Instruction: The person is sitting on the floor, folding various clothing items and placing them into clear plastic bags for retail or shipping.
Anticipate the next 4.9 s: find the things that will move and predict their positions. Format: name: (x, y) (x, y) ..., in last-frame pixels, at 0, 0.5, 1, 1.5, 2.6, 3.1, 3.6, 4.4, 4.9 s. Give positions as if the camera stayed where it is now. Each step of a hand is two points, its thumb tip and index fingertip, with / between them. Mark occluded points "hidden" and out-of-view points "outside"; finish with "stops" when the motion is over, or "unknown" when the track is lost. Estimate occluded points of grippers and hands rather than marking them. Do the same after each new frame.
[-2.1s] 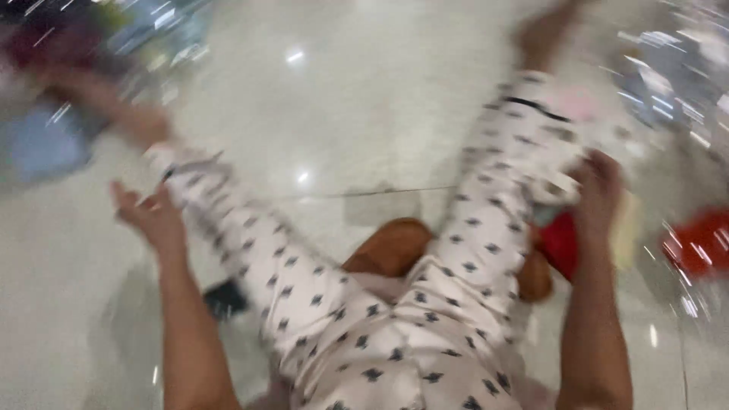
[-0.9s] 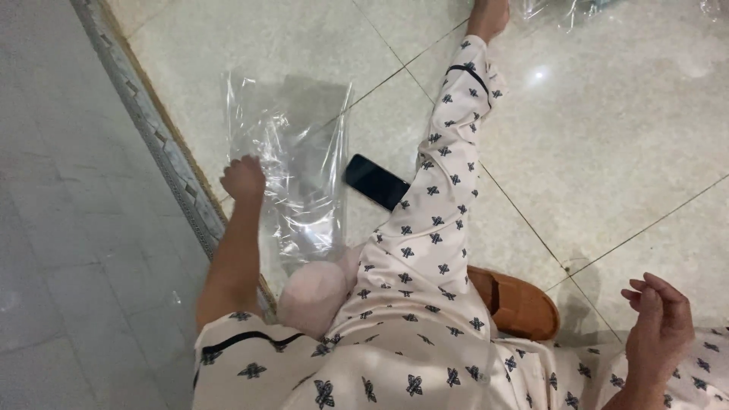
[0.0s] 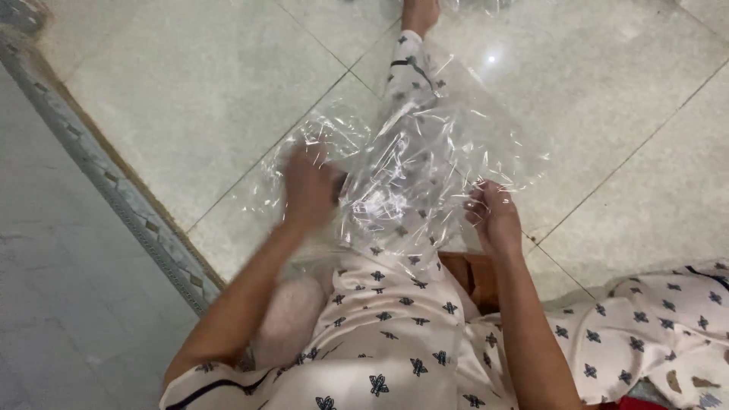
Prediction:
clear plastic bag: (439, 171) (517, 198) (572, 256) (546, 233) (600, 265) (629, 282) (682, 281) (401, 194) (408, 175)
clear plastic bag: hidden hidden (319, 209) (229, 163) (250, 138) stops
clear plastic bag: hidden hidden hidden (372, 154) (406, 158) (338, 116) (355, 219) stops
left hand: (343, 171)/(326, 150) (320, 187)/(276, 171) (295, 193)/(288, 197) (180, 130)/(177, 138) (379, 104)/(346, 79) (277, 112)/(281, 100) (380, 146)/(390, 111) (329, 130)/(337, 132) (335, 98)/(331, 74)
right hand: (490, 186)/(482, 185) (582, 235)/(575, 238) (719, 295)/(705, 283) (674, 246)/(663, 240) outside/(723, 276) outside outside (518, 201)/(509, 201) (490, 208)/(479, 209)

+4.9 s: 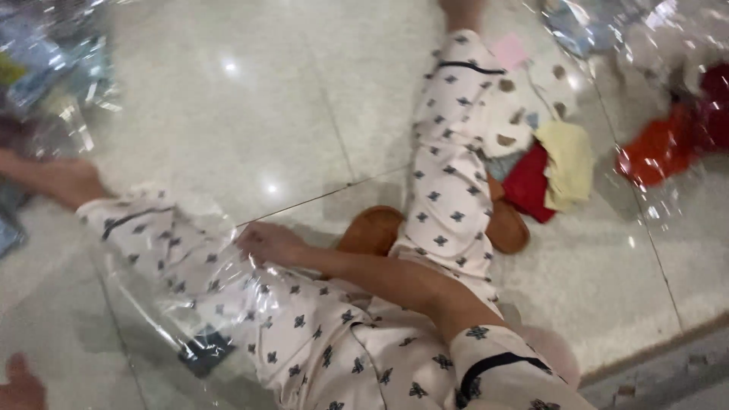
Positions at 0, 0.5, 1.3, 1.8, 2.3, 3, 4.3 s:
clear plastic bag: (194, 285) (159, 267) (151, 302) stops
pale yellow baby shorts: (565, 165) (565, 165) (539, 161) (344, 168) (294, 200) (230, 207) (216, 126)
left hand: (59, 336)/(25, 333) (203, 281)/(160, 265) (413, 233)/(408, 195) (273, 189)/(270, 184) (319, 212)/(269, 159) (118, 198)/(130, 175) (261, 156)/(237, 132)
right hand: (237, 248)/(243, 249) (509, 145)/(539, 121) (551, 117)/(544, 123) (379, 120)/(365, 101) (296, 177)/(272, 116) (326, 137)/(318, 123) (198, 114)/(189, 84)

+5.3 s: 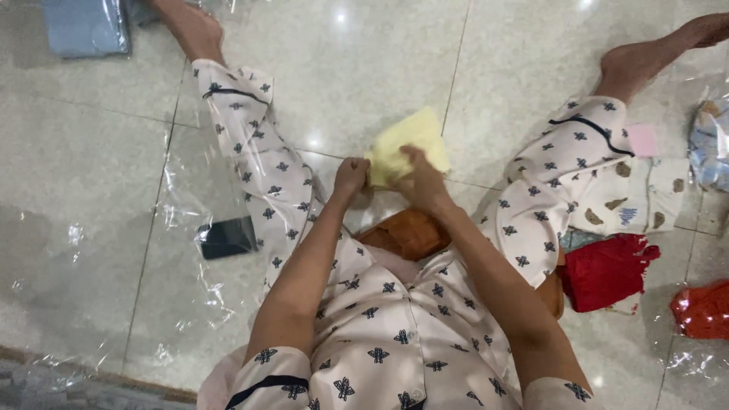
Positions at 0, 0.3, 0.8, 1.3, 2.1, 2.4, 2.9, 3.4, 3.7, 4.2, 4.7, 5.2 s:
clear plastic bag: (211, 182) (211, 182) (211, 182) (224, 193) (317, 186) (359, 181) (337, 166) (302, 124) (287, 158) (344, 135) (342, 85) (339, 73)
pale yellow baby shorts: (408, 148) (422, 153) (420, 134) (415, 143) (415, 143) (415, 143) (415, 143) (415, 143) (415, 143) (415, 143) (415, 143) (426, 156)
left hand: (372, 163)/(364, 164) (388, 168)/(386, 170) (405, 171)/(401, 142) (271, 166)/(244, 138) (338, 162)/(342, 144) (294, 140)/(288, 135) (225, 131)/(220, 125) (203, 76)/(178, 45) (371, 165)/(355, 144) (308, 102)/(307, 95) (348, 119)/(349, 105) (367, 134)/(374, 122)
right hand: (391, 182)/(403, 146) (378, 185)/(391, 145) (444, 149)/(454, 137) (319, 162)/(320, 165) (388, 172)/(392, 173) (444, 131)/(446, 134) (436, 136)/(434, 137) (414, 143)/(415, 146) (378, 152)/(382, 155) (407, 154)/(407, 154) (413, 178)/(415, 171) (431, 155)/(454, 140)

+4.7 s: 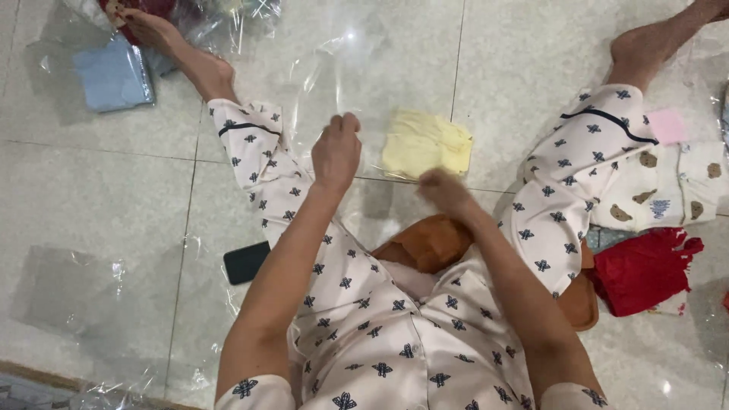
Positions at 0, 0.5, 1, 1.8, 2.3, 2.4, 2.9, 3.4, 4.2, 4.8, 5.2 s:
clear plastic bag: (342, 102) (339, 90) (346, 103) (377, 130) (376, 130) (376, 132) (393, 139) (390, 144) (398, 128) (401, 139) (402, 139)
pale yellow baby shorts: (427, 146) (437, 160) (453, 192) (373, 98) (373, 98) (369, 95) (397, 102) (400, 107) (413, 128) (413, 135) (406, 137)
left hand: (350, 136)/(349, 122) (371, 146)/(378, 135) (396, 154)/(402, 134) (416, 188)/(411, 163) (344, 177)/(321, 179) (345, 177)/(337, 179) (332, 171)/(318, 166) (334, 200)/(348, 164) (343, 154)/(357, 155) (351, 171)/(360, 181) (353, 173)/(360, 182)
right hand: (423, 186)/(425, 177) (442, 159)/(465, 140) (457, 192)/(470, 186) (422, 216)/(405, 182) (459, 137)/(479, 132) (451, 139)/(464, 137) (472, 184)/(456, 153) (464, 176)/(451, 170) (483, 122)/(474, 128) (466, 133)/(480, 131) (407, 144)/(407, 115)

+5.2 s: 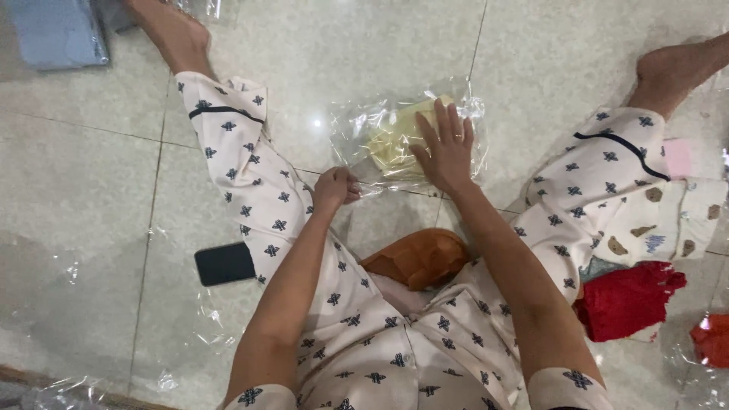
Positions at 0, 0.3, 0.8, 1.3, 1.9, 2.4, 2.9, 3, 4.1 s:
clear plastic bag: (408, 139) (402, 140) (404, 136) (403, 162) (316, 58) hidden hidden hidden hidden
pale yellow baby shorts: (415, 139) (409, 139) (415, 130) (415, 161) (338, 44) hidden hidden hidden hidden
white bear-print baby top: (663, 222) (663, 222) (663, 222) (663, 222) (663, 222) (663, 222) (663, 222) (657, 225) (521, 168)
left hand: (353, 173)/(359, 182) (337, 171)/(333, 167) (400, 139)/(390, 111) (366, 176)/(334, 149) (295, 78)/(301, 73) (358, 162)/(344, 136) (402, 206)/(401, 193) (404, 211)/(403, 197) (524, 196)/(509, 104)
right hand: (415, 148)/(418, 116) (405, 150)/(411, 118) (401, 136)/(402, 109) (439, 166)/(468, 135) (467, 203)/(476, 188) (644, 200)/(684, 181) (592, 250)/(632, 233) (611, 248)/(622, 244) (583, 173)/(590, 118)

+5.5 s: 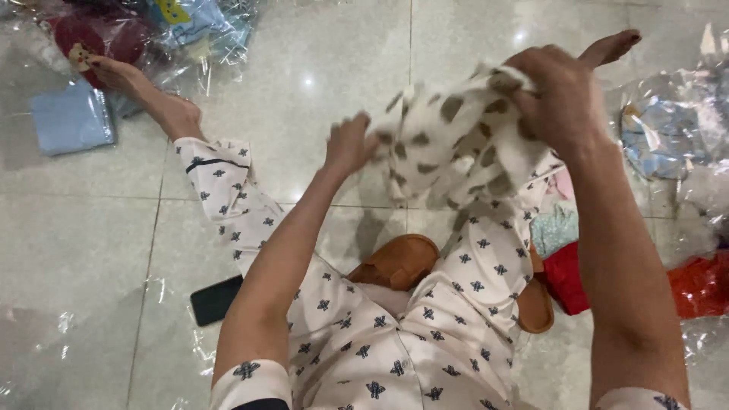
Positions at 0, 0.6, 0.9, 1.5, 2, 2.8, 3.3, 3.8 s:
white bear-print baby top: (456, 139) (383, 136) (366, 142) (359, 137) (365, 132) (362, 125) (359, 128) (362, 138)
left hand: (373, 140)/(365, 125) (295, 136)/(296, 124) (348, 169)/(325, 154) (344, 166)/(339, 148) (351, 143)/(349, 143) (349, 138)/(353, 140) (354, 141)/(357, 143) (336, 147)/(342, 150)
right hand: (504, 83)/(509, 73) (373, 246)/(368, 233) (386, 173)/(382, 152) (384, 189)/(386, 178) (368, 158)/(368, 149) (361, 143)/(369, 147) (363, 141)/(364, 126) (368, 144)/(368, 148)

